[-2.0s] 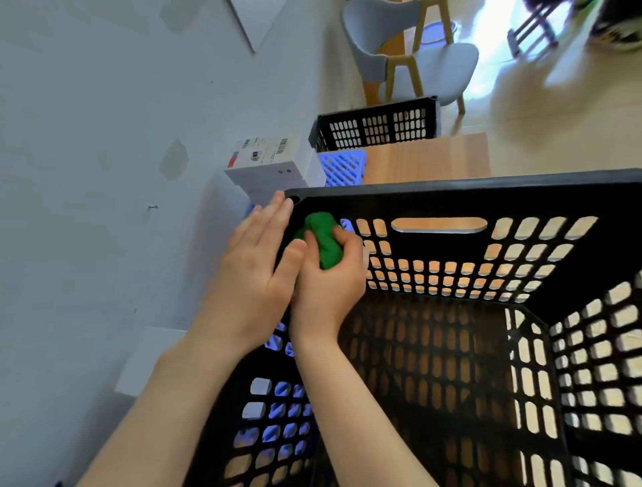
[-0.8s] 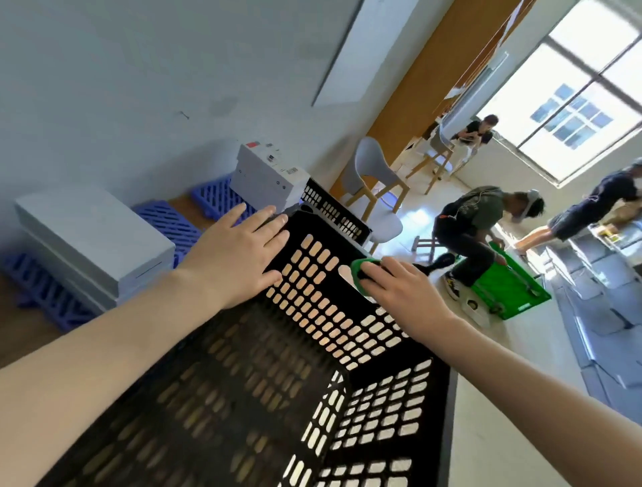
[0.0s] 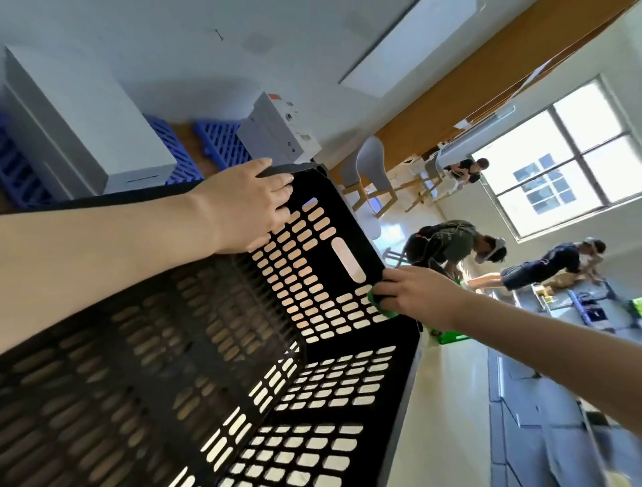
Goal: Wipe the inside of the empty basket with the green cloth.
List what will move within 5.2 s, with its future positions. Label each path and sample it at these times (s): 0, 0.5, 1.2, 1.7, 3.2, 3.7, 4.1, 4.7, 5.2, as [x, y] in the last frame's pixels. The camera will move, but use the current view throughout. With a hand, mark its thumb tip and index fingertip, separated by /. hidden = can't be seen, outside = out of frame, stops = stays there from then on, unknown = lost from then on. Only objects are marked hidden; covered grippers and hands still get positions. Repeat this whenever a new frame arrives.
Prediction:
green cloth: [380, 302] [348, 268] [380, 306] [323, 208] [324, 298] [296, 211] [307, 214] [325, 219] [315, 234]
left hand: [272, 232]/[293, 200] [272, 231]/[290, 199] [269, 230]/[288, 199] [271, 229]/[287, 202] [264, 208]/[285, 183] [266, 204]/[286, 182] [261, 205]/[280, 182] stops
right hand: [394, 304]/[389, 308] [364, 274]/[353, 273] [398, 311]/[385, 311] [337, 209]/[329, 209] [343, 312]/[340, 313] [306, 219]/[301, 221] [262, 251]/[261, 256] [341, 226]/[329, 218] [264, 279]/[265, 283]

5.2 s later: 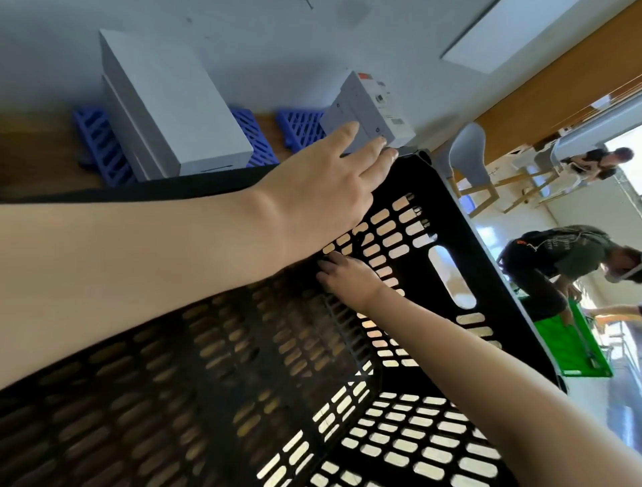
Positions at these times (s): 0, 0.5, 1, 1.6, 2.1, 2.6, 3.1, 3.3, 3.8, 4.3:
green cloth: [407, 240] [392, 256] [351, 273] [354, 282] [357, 290] [389, 335] [428, 388] [509, 391] [390, 391] [516, 403]
left hand: [341, 197]/[363, 173] [344, 201]/[364, 174] [344, 199]/[361, 173] [340, 202]/[365, 176] [341, 203]/[361, 176] [337, 202]/[363, 179] [335, 202]/[358, 179] [339, 201]/[362, 179] [337, 207]/[360, 184] [348, 209]/[368, 186]
right hand: [338, 287]/[339, 292] [411, 270]/[398, 261] [367, 287]/[363, 293] [354, 311]/[347, 311] [376, 300]/[366, 300] [379, 301]/[376, 310] [430, 380]/[414, 374] [527, 389]/[491, 386] [396, 378]/[387, 377] [528, 387]/[488, 381]

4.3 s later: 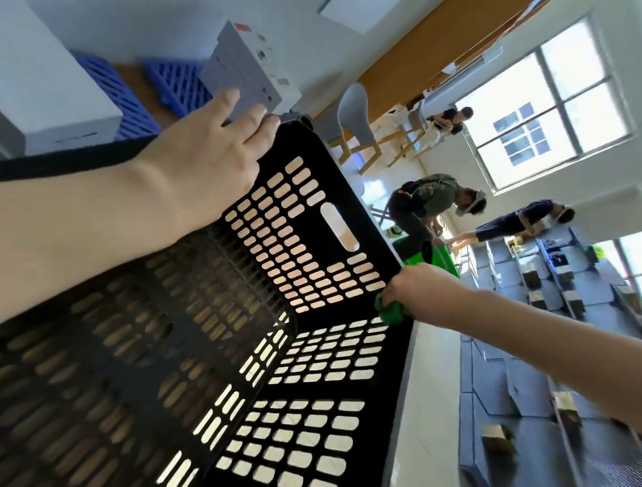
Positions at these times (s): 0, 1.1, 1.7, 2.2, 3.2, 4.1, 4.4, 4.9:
green cloth: [389, 310] [362, 270] [321, 326] [343, 323] [312, 284] [260, 307] [281, 367] outside
left hand: [241, 173]/[258, 150] [251, 190]/[253, 152] [244, 185]/[262, 157] [228, 196]/[229, 165] [127, 321]/[155, 262] outside/[153, 458] outside outside
right hand: [396, 297]/[372, 300] [377, 271]/[365, 269] [330, 318]/[315, 316] [354, 312]/[341, 311] [304, 275]/[285, 264] [240, 317]/[214, 321] [266, 381]/[250, 403] outside

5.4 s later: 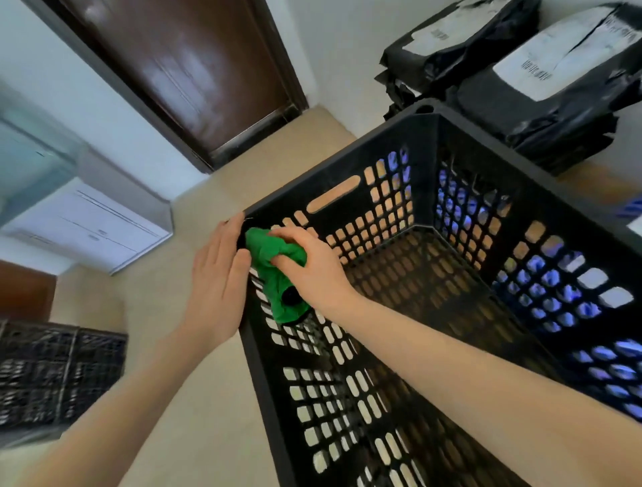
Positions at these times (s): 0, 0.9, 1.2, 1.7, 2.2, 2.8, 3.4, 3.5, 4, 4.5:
green cloth: [277, 269] [279, 349] [264, 291] [268, 294] [317, 361] [318, 358] [328, 347] [317, 338] [323, 336] [322, 331]
left hand: [240, 246]/[242, 211] [242, 246]/[248, 212] [245, 246]/[250, 213] [253, 247]/[254, 217] [286, 262]/[271, 221] [274, 250]/[265, 217] stops
right hand: [275, 256]/[269, 230] [288, 351]/[270, 328] [274, 292]/[257, 271] [276, 299]/[262, 278] [325, 370]/[314, 343] [330, 370]/[319, 336] [334, 354]/[329, 328] [324, 348]/[318, 321] [328, 346]/[323, 319] [328, 341]/[323, 317]

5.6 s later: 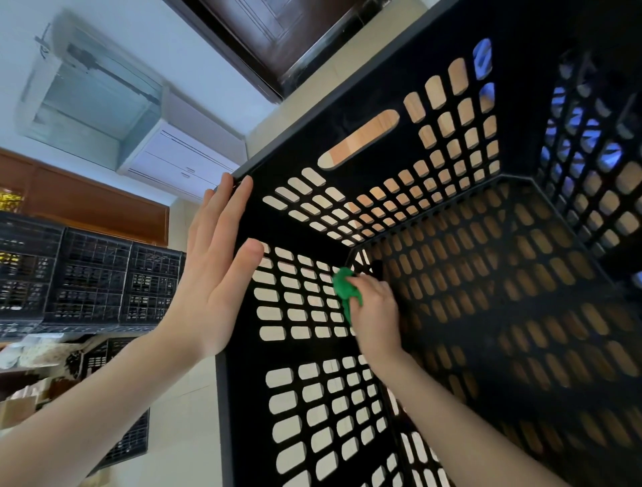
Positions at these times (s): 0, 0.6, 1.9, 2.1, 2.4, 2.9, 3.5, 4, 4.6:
green cloth: [345, 289] [321, 267] [267, 346] [277, 411] [256, 350] [254, 389] outside outside outside
left hand: [253, 235]/[247, 179] [250, 234]/[246, 177] [226, 233]/[237, 178] [238, 228]/[236, 176] [243, 229]/[238, 180] [245, 229]/[238, 179] [223, 283]/[218, 230] [252, 423]/[260, 331] [248, 417]/[265, 329]
right hand: [347, 300]/[345, 273] [335, 279]/[330, 254] [280, 352]/[261, 321] [288, 430]/[271, 391] [266, 369]/[251, 340] [265, 408]/[247, 382] outside outside/[354, 467] outside

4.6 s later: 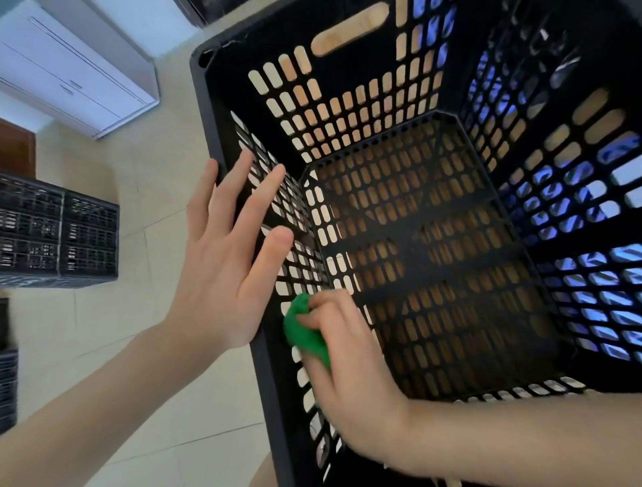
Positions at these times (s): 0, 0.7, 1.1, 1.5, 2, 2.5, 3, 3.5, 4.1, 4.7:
green cloth: [304, 332] [340, 321] [284, 300] [331, 294] [290, 274] [326, 275] [304, 253] [279, 231] [330, 280] [384, 262]
left hand: [277, 220]/[277, 167] [280, 220]/[281, 165] [272, 216]/[273, 162] [278, 215]/[273, 163] [272, 220]/[270, 160] [283, 211]/[273, 160] [284, 211]/[273, 158] [282, 210]/[273, 160] [291, 225]/[287, 158] [322, 274]/[354, 207]
right hand: [302, 341]/[296, 326] [339, 317]/[333, 307] [290, 306]/[281, 281] [338, 290]/[328, 281] [293, 270]/[275, 251] [332, 270]/[326, 263] [313, 259]/[303, 243] [283, 232]/[274, 210] [328, 253]/[322, 248] [379, 215]/[374, 211]

